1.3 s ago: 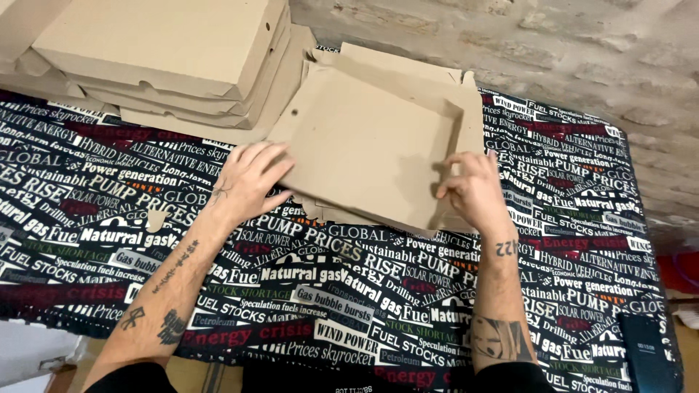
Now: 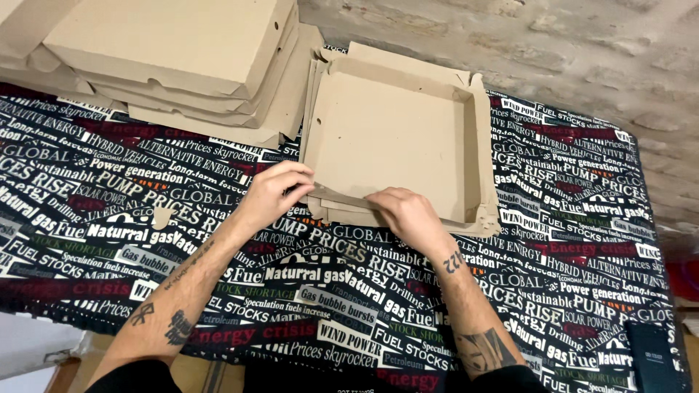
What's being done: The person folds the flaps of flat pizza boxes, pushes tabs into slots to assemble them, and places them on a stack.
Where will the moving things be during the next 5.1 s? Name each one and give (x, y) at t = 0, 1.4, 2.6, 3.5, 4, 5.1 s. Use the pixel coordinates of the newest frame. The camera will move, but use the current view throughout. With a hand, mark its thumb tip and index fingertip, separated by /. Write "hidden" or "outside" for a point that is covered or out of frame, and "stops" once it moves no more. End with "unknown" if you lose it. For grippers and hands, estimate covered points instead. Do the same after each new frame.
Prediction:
brown cardboard pizza box half: (393, 140) (405, 153) (394, 133) (154, 4) stops
left hand: (312, 187)/(313, 187) (334, 225)/(337, 213) (320, 190)/(321, 185) (54, 45)/(27, 25) (213, 97)/(180, 62) (347, 186)/(341, 181)
right hand: (376, 208)/(364, 203) (376, 233)/(374, 224) (403, 202)/(401, 182) (414, 186)/(411, 175) (388, 202)/(384, 191) (440, 177)/(441, 150)

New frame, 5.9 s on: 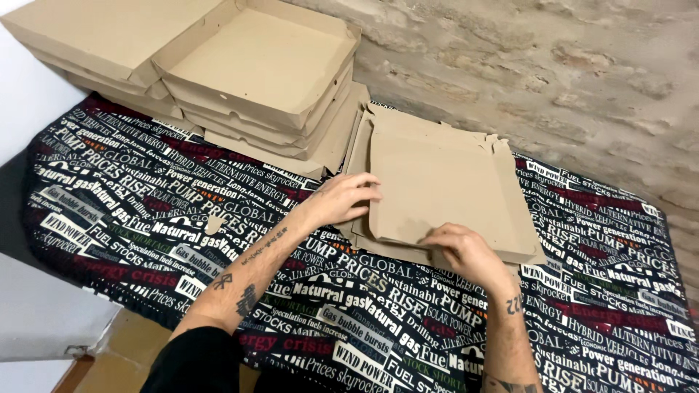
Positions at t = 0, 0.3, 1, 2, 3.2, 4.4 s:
brown cardboard pizza box half: (442, 188) (428, 200) (430, 184) (443, 180) (431, 180) (438, 183)
left hand: (364, 210)/(380, 200) (342, 194)/(357, 181) (385, 230)/(383, 220) (386, 216)/(390, 210) (331, 226)/(354, 207) (364, 226)/(361, 222)
right hand: (440, 252)/(420, 246) (450, 265)/(430, 271) (425, 252)/(418, 240) (431, 240)/(418, 234) (442, 235)/(432, 230) (441, 243)/(430, 238)

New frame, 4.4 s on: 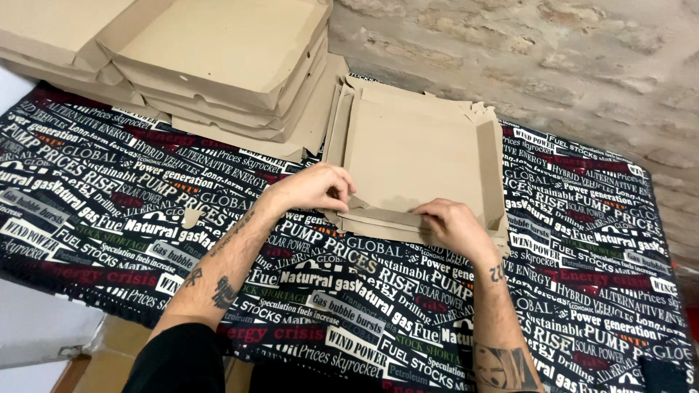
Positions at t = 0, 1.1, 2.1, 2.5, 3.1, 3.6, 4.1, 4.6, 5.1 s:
brown cardboard pizza box half: (218, 39) (222, 38) (467, 159) (424, 161) (409, 171) (405, 177) (405, 173) (412, 171) (401, 173)
left hand: (346, 212)/(343, 208) (266, 94)/(284, 68) (364, 149)/(347, 150) (343, 184)/(311, 176) (331, 188)/(313, 177) (322, 190)/(320, 191) (314, 199)/(315, 187) (335, 129)/(333, 135) (338, 118)/(333, 117)
right hand: (426, 224)/(415, 219) (445, 213)/(438, 202) (554, 211)/(519, 216) (486, 213)/(491, 203) (471, 211)/(478, 202) (472, 214)/(482, 204) (479, 217)/(485, 205) (470, 221)/(485, 203) (468, 220)/(480, 204)

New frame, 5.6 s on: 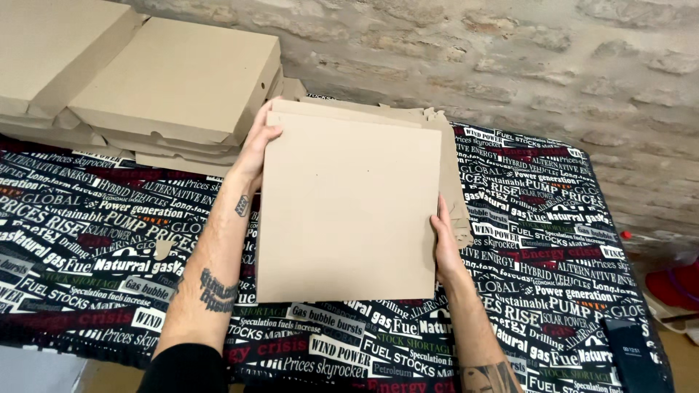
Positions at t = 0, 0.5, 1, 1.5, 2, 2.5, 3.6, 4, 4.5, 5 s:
brown cardboard pizza box half: (352, 205) (344, 218) (322, 168) (195, 95) (163, 63) (161, 56) (165, 65) stops
left hand: (285, 128)/(284, 104) (275, 123)/(280, 128) (224, 159)/(208, 124) (212, 170)/(217, 150) (162, 134)/(165, 99) (229, 128)/(195, 84) (243, 117)/(238, 93) (260, 135)/(248, 94) (303, 226)/(309, 207) (299, 225)/(316, 201)
right hand: (434, 213)/(441, 193) (422, 218)/(429, 201) (406, 171)/(414, 156) (284, 96)/(298, 95) (340, 180)/(340, 162) (356, 228)/(357, 208) (265, 82)/(263, 67) (317, 118)/(311, 106) (368, 244)/(364, 230) (356, 236)/(355, 225)

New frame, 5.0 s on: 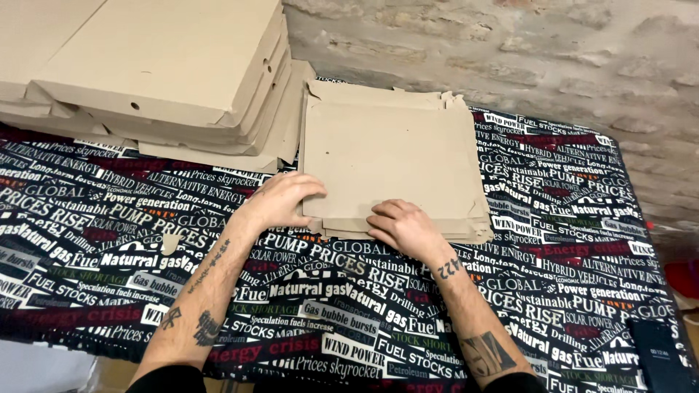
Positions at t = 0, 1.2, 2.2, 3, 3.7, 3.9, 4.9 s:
brown cardboard pizza box half: (391, 158) (404, 152) (412, 158) (418, 162) (391, 153) (399, 154) (373, 150)
left hand: (309, 220)/(326, 194) (310, 134)/(318, 132) (344, 206)/(345, 203) (338, 199)/(347, 187) (313, 192)/(314, 185) (328, 197)/(326, 191) (303, 183)/(307, 180)
right hand: (368, 231)/(367, 219) (435, 193)/(429, 200) (405, 209)/(397, 203) (402, 220)/(382, 220) (435, 195)/(428, 181) (392, 213)/(388, 195) (453, 196)/(441, 196)

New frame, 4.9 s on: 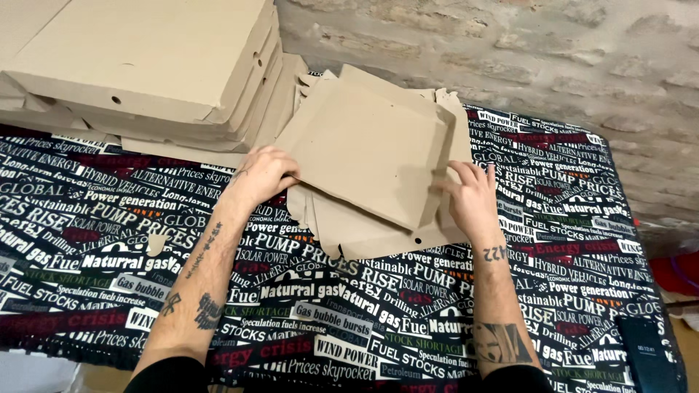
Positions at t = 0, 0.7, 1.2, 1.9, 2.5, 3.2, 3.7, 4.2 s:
brown cardboard pizza box half: (366, 147) (384, 147) (394, 149) (396, 142) (293, 46) (123, 40) stops
brown cardboard pizza box blank: (387, 183) (387, 183) (387, 183) (387, 183) (387, 183) (387, 183) (395, 175) (400, 158)
left hand: (294, 181)/(298, 178) (334, 199)/(315, 158) (329, 205)/(333, 179) (328, 195)/(324, 193) (178, 142)/(188, 126) (13, 82)/outside (293, 232)/(286, 189) (307, 217)/(309, 184)
right hand: (446, 194)/(434, 195) (396, 208)/(391, 201) (395, 205)/(388, 198) (458, 194)/(462, 183) (409, 121)/(396, 123) (306, 151)/(300, 120) (365, 258)/(357, 230) (349, 224)/(346, 198)

